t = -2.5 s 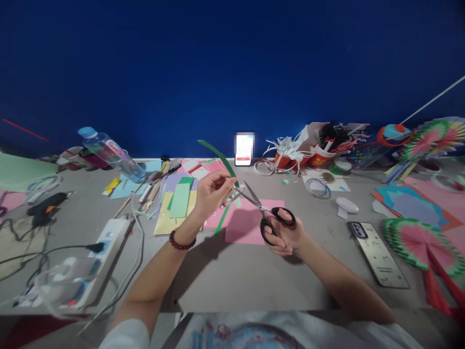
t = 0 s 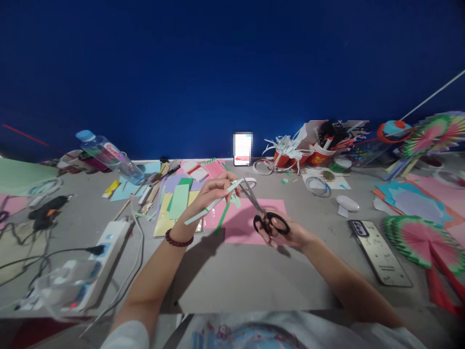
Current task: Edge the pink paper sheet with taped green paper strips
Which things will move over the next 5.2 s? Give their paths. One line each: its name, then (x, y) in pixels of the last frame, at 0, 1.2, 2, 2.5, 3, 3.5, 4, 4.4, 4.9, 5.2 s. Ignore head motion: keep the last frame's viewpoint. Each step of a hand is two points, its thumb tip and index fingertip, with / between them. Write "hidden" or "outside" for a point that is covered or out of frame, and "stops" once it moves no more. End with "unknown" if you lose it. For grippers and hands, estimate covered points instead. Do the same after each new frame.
green paper strip: (212, 205) (224, 204) (223, 208) stops
left hand: (230, 192)/(228, 203) (235, 193)/(241, 208) (240, 194)/(239, 208) (240, 195)/(240, 209) (238, 195)/(238, 209) stops
right hand: (272, 221)/(259, 227) (266, 217)/(259, 219) (271, 218)/(260, 221) (268, 218)/(260, 219) stops

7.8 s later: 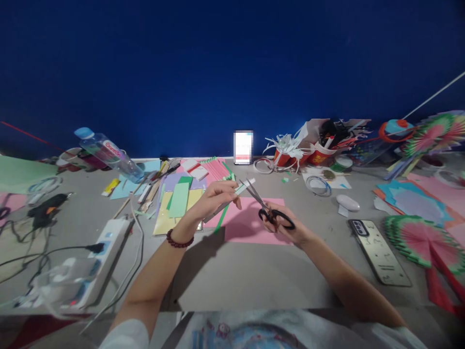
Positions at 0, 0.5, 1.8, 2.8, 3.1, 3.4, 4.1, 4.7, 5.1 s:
black-handled scissors: (267, 208) (284, 190) (296, 160) (261, 179) stops
white double-sided tape roll: (246, 186) hidden (262, 181) (261, 169) stops
green paper strip: (222, 207) (232, 207) (249, 207) (210, 186) (216, 183) (225, 190) (250, 200) (248, 186) (251, 191)
left hand: (239, 195)/(243, 208) (246, 205)/(244, 216) (248, 209)/(250, 210) (215, 167)/(225, 176) (217, 165)/(227, 172) (217, 168)/(224, 170) (232, 184)/(234, 189) (245, 191)/(246, 193) (246, 196)/(252, 196)
right hand: (275, 218)/(264, 219) (272, 198)/(279, 190) (271, 173)/(279, 165) (263, 184)/(268, 184) (265, 182)/(265, 180) (234, 193)/(236, 199) (262, 194)/(267, 202) (259, 188)/(253, 187) (258, 191)/(251, 193)

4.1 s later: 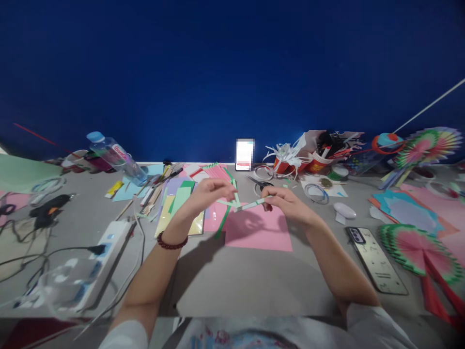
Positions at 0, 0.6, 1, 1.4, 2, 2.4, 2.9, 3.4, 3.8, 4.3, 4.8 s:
green paper strip: (251, 205) (251, 191) (253, 196) (253, 197) (253, 197) (254, 198) (255, 198) (243, 205) (241, 204) (241, 203) (241, 188)
short white tape backing: hidden hidden hidden hidden hidden hidden (265, 186) (298, 158) (290, 155) hidden hidden
left hand: (235, 188)/(236, 194) (247, 196)/(248, 197) (248, 200)/(254, 201) (248, 202)/(255, 203) (249, 203)/(257, 203) (249, 203)/(258, 202) (253, 202)/(260, 200) (250, 199)/(252, 196) (249, 197)/(250, 191) (249, 195)/(248, 190) (246, 190)/(241, 189)
right hand: (263, 199)/(267, 207) (261, 194)/(255, 192) (260, 196)/(253, 198) (259, 197)/(251, 200) (260, 198)/(253, 200) (263, 199)/(253, 202) (268, 186)/(264, 189) (300, 155)/(298, 158) (291, 155)/(288, 158) (294, 150)/(291, 150) (248, 192)/(246, 186)

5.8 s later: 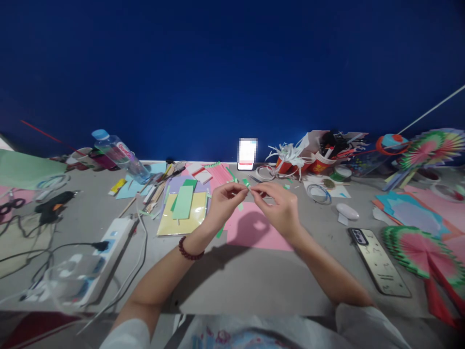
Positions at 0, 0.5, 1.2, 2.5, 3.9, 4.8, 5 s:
green paper strip: (248, 185) (243, 184) (242, 184) (237, 179) (235, 177) (202, 163) (200, 162)
long white tape backing: hidden hidden hidden (248, 187) (247, 183) (257, 172) (270, 163)
left hand: (249, 190)/(248, 192) (248, 193)/(251, 196) (249, 193)/(251, 197) (247, 193)/(248, 197) (233, 177)/(232, 181) (194, 161)/(190, 163) (194, 161)/(190, 163)
right hand: (255, 191)/(248, 192) (256, 192)/(248, 191) (257, 192)/(249, 194) (251, 190)/(250, 190) (251, 186)/(253, 190) (263, 177)/(267, 180) (278, 167)/(280, 169)

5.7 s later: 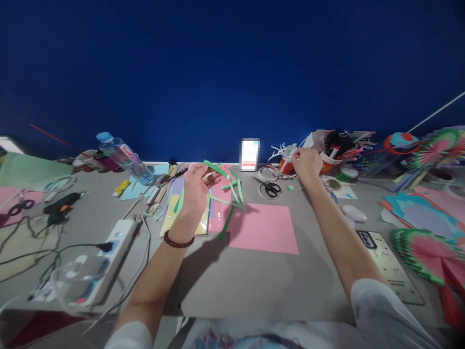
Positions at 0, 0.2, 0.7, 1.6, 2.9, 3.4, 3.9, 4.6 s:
green paper strip: (220, 172) (221, 171) (229, 177) (235, 183) (237, 186) (228, 174) (259, 210) (258, 207)
left hand: (209, 165)/(205, 170) (209, 165)/(206, 170) (216, 169)/(213, 173) (227, 176)/(224, 179) (228, 174)/(224, 178) (223, 172)/(218, 176) (255, 217)/(256, 220) (252, 217)/(252, 217)
right hand: (296, 155)/(294, 156) (300, 157)/(296, 157) (269, 169)/(261, 159) (244, 208)/(242, 202) (249, 212)/(248, 204) (270, 193)/(261, 187) (258, 189)/(250, 198) (261, 202)/(256, 200)

